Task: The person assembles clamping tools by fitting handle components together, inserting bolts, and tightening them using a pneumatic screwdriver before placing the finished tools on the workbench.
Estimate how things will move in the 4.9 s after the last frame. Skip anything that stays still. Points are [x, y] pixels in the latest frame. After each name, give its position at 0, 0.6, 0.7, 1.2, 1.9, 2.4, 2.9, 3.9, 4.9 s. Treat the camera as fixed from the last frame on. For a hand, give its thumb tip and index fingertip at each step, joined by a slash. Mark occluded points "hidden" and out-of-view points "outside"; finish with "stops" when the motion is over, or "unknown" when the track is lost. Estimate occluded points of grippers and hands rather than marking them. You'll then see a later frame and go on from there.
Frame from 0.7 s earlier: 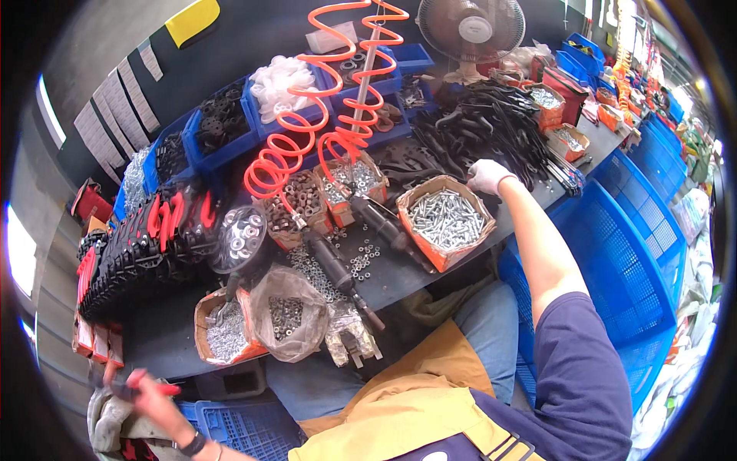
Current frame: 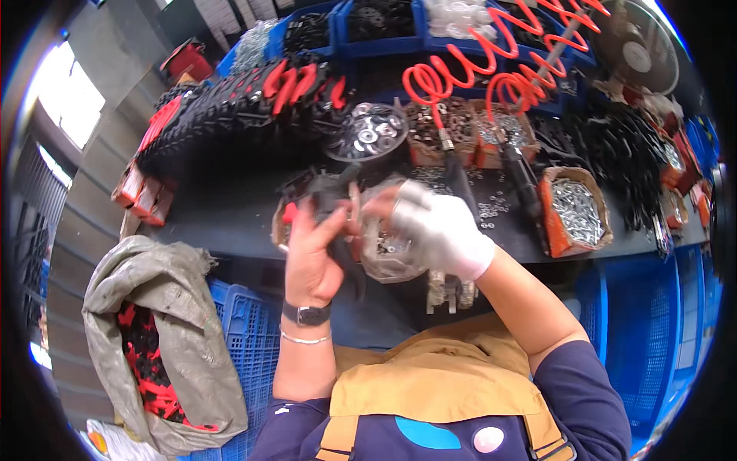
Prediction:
black clamp body with red handle: [302, 205] [298, 214] [298, 214] [298, 214] [298, 214] [298, 214] [298, 214] [299, 201] [501, 280]
curved black lever handle: [359, 219] [357, 267] [379, 268] [407, 247] [449, 242] [451, 249] [449, 254] [447, 269] [518, 311]
small metal bushing: hidden hidden [406, 201] hidden hidden hidden hidden hidden [507, 271]
left hand: [330, 212]/[333, 191] [348, 244]/[335, 213] [366, 239]/[354, 209] [372, 228]/[373, 199] [404, 243]/[410, 236] [396, 236]/[398, 235] [396, 232]/[398, 230] [303, 205]/[281, 210] [513, 288]/[503, 261]
right hand: [393, 236]/[380, 220] [394, 229]/[400, 220] [392, 210]/[396, 208] [392, 218]/[402, 198] [434, 199]/[431, 194] [438, 204]/[432, 211] [444, 205]/[436, 214] [439, 217]/[437, 229] [523, 280]/[516, 264]

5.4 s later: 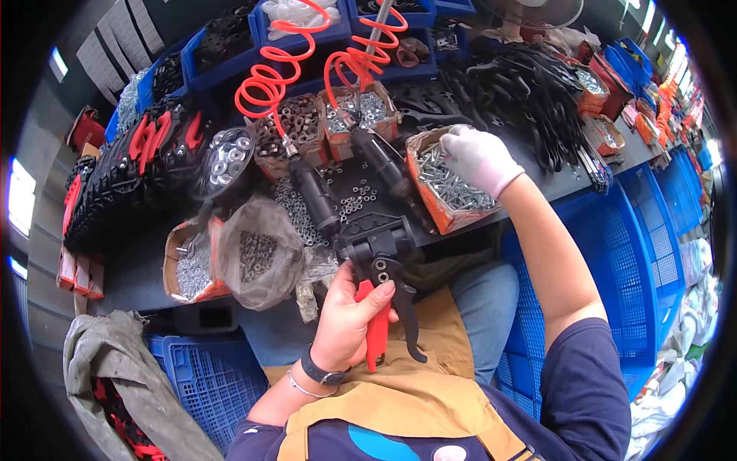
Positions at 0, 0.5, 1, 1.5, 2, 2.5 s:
black clamp body with red handle: [375, 274] [370, 272] [380, 270] [391, 280] stops
curved black lever handle: [404, 308] [400, 301] [414, 304] [421, 312] [426, 307] [421, 313]
small metal bushing: [380, 265] [378, 260] [390, 260] [400, 267] [402, 265] hidden
small metal bushing: [382, 277] [380, 273] [393, 272] [402, 280] [406, 277] hidden
left hand: [391, 284]/[379, 260] [387, 280]/[376, 255] [398, 280]/[388, 247] [407, 288]/[396, 257] [410, 283]/[400, 256] [389, 272]/[396, 265]
right hand: [449, 156]/[452, 149] [455, 203]/[443, 181] [410, 255]/[399, 240] [426, 276]/[405, 262] [413, 289]/[413, 260] [469, 165]/[474, 161]

